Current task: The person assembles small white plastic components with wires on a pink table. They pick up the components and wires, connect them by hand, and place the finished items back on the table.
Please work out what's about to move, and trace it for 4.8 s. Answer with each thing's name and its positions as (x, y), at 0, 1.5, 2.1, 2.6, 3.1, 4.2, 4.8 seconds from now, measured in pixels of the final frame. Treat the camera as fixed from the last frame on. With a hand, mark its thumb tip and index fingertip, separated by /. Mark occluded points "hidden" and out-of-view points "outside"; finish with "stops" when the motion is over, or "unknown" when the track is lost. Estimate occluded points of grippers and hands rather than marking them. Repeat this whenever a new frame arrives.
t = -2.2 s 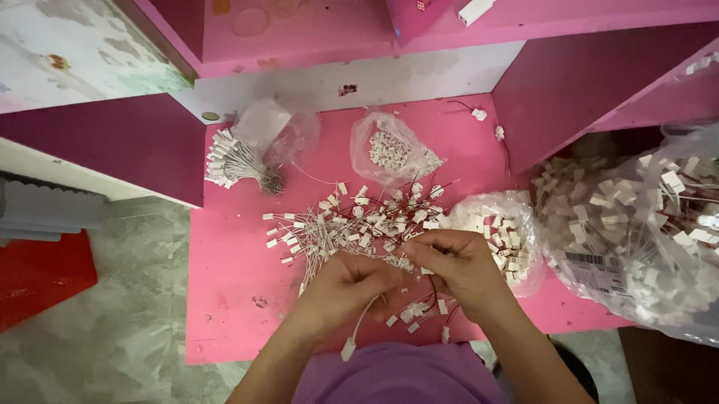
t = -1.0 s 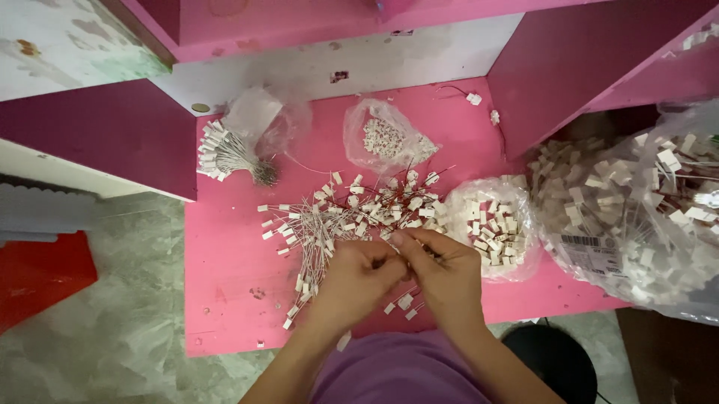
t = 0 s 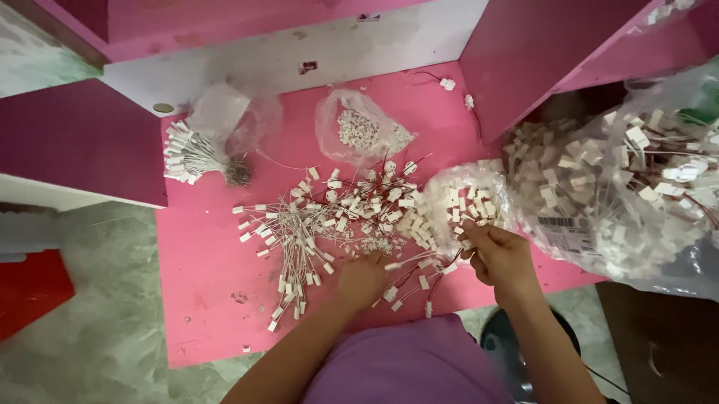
red and white wire assembly with connectors: (425, 260) (403, 246) (405, 269) (419, 283) (418, 298) stops
red wire with white plug: hidden hidden hidden hidden (381, 198) (371, 245) (367, 280)
handful of white connector housings: hidden hidden hidden hidden (464, 272) (412, 279) hidden
left hand: (384, 279)/(384, 266) (406, 250)/(405, 234) (376, 271)/(380, 263) (417, 282)/(428, 267) (381, 202)/(377, 197) (360, 225)/(369, 219) (386, 253)/(394, 256)
right hand: (471, 224)/(464, 241) (418, 226)/(420, 237) (414, 270)/(428, 272) (423, 276)/(429, 264) (455, 253)/(444, 246) (381, 243)/(388, 265) (402, 230)/(397, 234)

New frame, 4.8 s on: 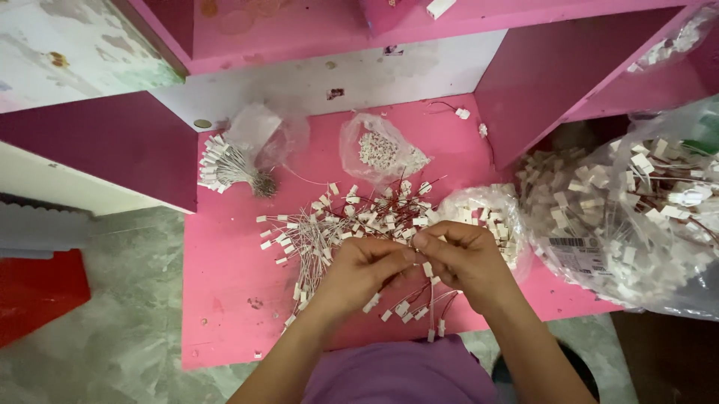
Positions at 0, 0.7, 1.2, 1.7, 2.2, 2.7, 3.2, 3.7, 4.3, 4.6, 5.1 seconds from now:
red wire with white plug: (388, 283) (392, 283) (398, 272) (377, 297) (372, 288) (371, 298) (369, 292) (385, 285) (371, 292) (371, 291) (366, 289)
left hand: (407, 257)/(414, 262) (397, 265)/(407, 275) (391, 268)/(402, 276) (392, 268)/(407, 281) (382, 269)/(390, 281) (384, 283)/(384, 298) (380, 276)/(379, 292) (388, 281)/(384, 297) (382, 271)/(388, 285) (381, 268)/(385, 283) (382, 265)/(386, 282)
right hand: (422, 238)/(417, 242) (415, 245)/(410, 258) (419, 249)/(407, 252) (417, 249)/(407, 257) (417, 263)/(399, 229) (411, 268)/(405, 273) (414, 265)/(395, 263) (415, 252)/(406, 265) (419, 266)/(408, 252) (424, 261)/(412, 248) (409, 264)/(397, 255)

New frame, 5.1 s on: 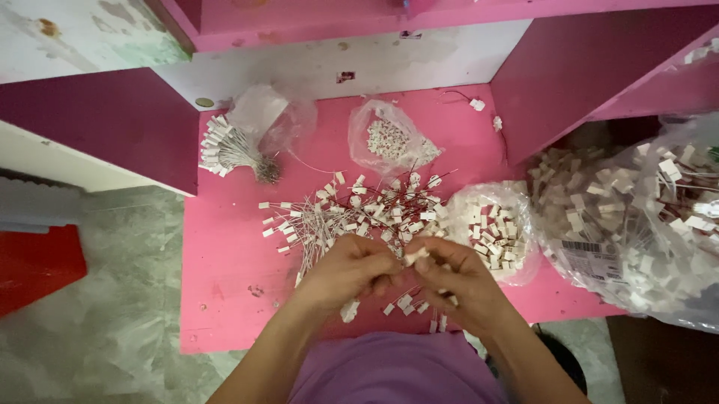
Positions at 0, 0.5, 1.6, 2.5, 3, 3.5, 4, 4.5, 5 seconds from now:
red wire with white plug: (375, 286) (377, 280) (369, 283) (407, 275) (392, 268) (402, 253) (405, 256) (379, 269) (371, 280)
small white connector housing: (417, 256) (416, 251) (406, 254) (436, 258) (401, 255) (407, 242) (407, 244) (407, 251) (339, 270)
handful of white connector housings: (447, 294) (444, 291) (433, 291) hidden hidden hidden hidden hidden hidden
left hand: (394, 263)/(396, 280) (398, 260)/(404, 277) (392, 267)/(389, 283) (367, 259)/(368, 252) (390, 248)/(392, 239) (402, 252)/(400, 237) (402, 253)/(402, 241) (291, 259)/(287, 252) (313, 260)/(317, 270)
right hand: (422, 262)/(409, 252) (422, 254)/(410, 247) (408, 260)/(396, 255) (438, 252)/(432, 255) (402, 247)/(397, 250) (416, 235)/(416, 237) (413, 237)/(419, 244) (410, 237)/(410, 247) (320, 256)/(319, 264)

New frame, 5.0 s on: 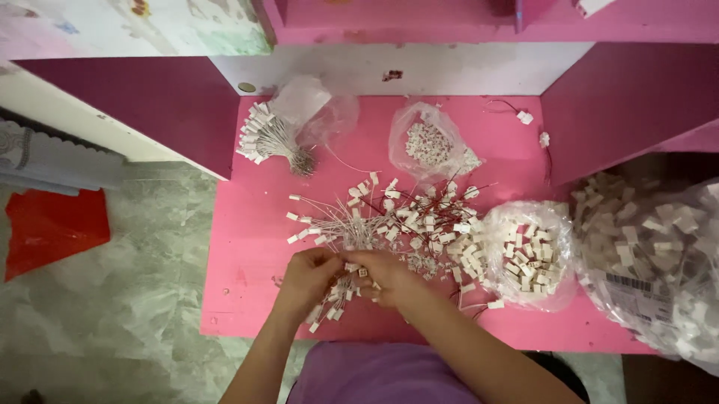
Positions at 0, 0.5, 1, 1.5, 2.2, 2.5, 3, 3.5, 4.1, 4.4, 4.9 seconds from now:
red wire with white plug: (398, 288) (389, 300) (421, 335) (385, 321) (412, 293) (403, 294) (408, 278) (406, 279) (421, 262) stops
small white connector housing: (363, 272) (383, 257) (398, 289) (388, 288) (431, 278) (434, 264) (430, 264) (434, 267) (435, 256) (436, 254) (422, 247)
white two-wire lead with plug: hidden hidden (360, 261) (363, 253) (401, 261) (385, 291) (382, 283) (403, 265) (414, 259) (415, 260) (416, 254)
loose pile of white wire leads: (343, 236) (346, 216) (360, 218) stops
left hand: (339, 258)/(341, 268) (338, 234)/(353, 235) (331, 227)/(351, 227) (363, 250)/(376, 253) (404, 275)/(406, 284) (405, 271)/(400, 265) (402, 260)/(407, 264) (398, 258)/(407, 263) (410, 270)/(407, 276) (419, 277)/(414, 280) (415, 270)/(412, 278)
right hand: (347, 254)/(344, 262) (369, 244)/(359, 254) (376, 266)/(366, 278) (371, 273)/(366, 277) (414, 247)/(409, 245) (426, 240)/(410, 241) (428, 241)/(420, 242) (434, 242)/(423, 240) (448, 235)/(428, 244) (444, 235)/(429, 236) (433, 240)/(426, 229)

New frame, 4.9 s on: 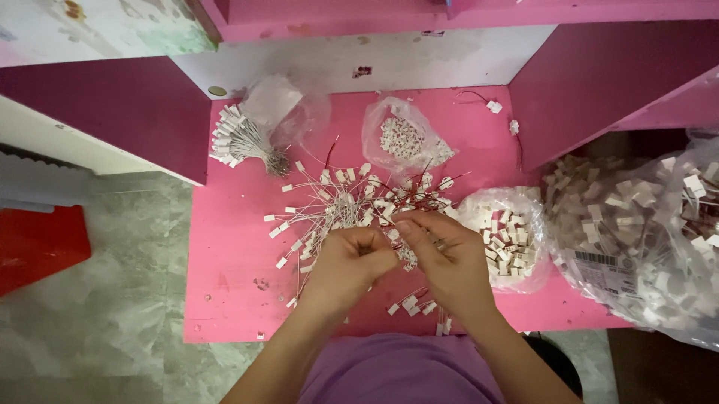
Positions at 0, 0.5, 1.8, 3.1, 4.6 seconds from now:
red wire with white plug: (393, 245) (396, 246) (399, 288) (406, 257) hidden
small white connector housing: (394, 235) (392, 234) (425, 265) (425, 252) hidden
white two-wire lead with plug: (390, 242) (396, 248) (396, 291) (405, 258) hidden
left hand: (390, 259)/(388, 267) (395, 251)/(391, 258) (408, 258)/(413, 247) (418, 261)/(420, 244) (413, 212)/(413, 210)
right hand: (404, 227)/(398, 218) (398, 231)/(389, 228) (425, 251)/(415, 254) (435, 238)/(433, 246) (417, 250)/(415, 242)

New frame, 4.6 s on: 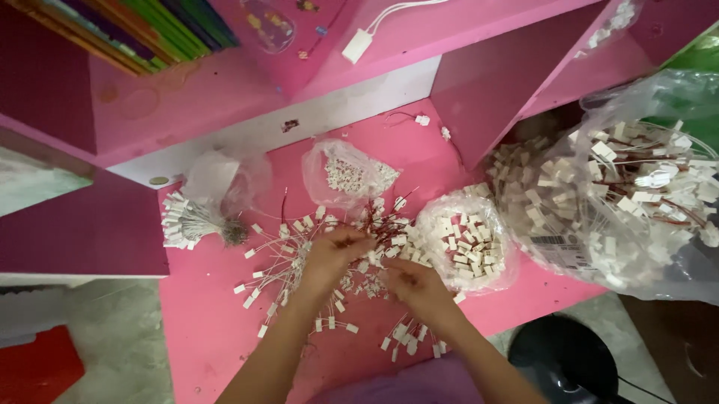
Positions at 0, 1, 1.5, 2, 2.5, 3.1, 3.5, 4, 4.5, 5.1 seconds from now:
red wire with white plug: (373, 247) (368, 312) (365, 313) (372, 298) (362, 304) (354, 311) (352, 311) (359, 305) (361, 306) (355, 311)
small white connector housing: hidden hidden hidden hidden (387, 269) (384, 276) (382, 274) (380, 279) stops
left hand: (369, 242)/(370, 239) (383, 282)/(391, 283) (374, 282)/(383, 288) (368, 286)/(379, 293) (360, 292)/(366, 299) (358, 291)/(365, 298) (359, 288)/(366, 299) (362, 291)/(364, 301) (367, 287)/(368, 297) (366, 284)/(371, 284)
right hand: (385, 277)/(384, 268) (395, 261)/(388, 267) (392, 265)/(388, 272) (387, 271)/(384, 277) (395, 275)/(383, 265) (397, 273)/(383, 267) (395, 270)/(381, 268) (392, 275)/(381, 273) (383, 281)/(372, 278) (381, 275)/(371, 272)

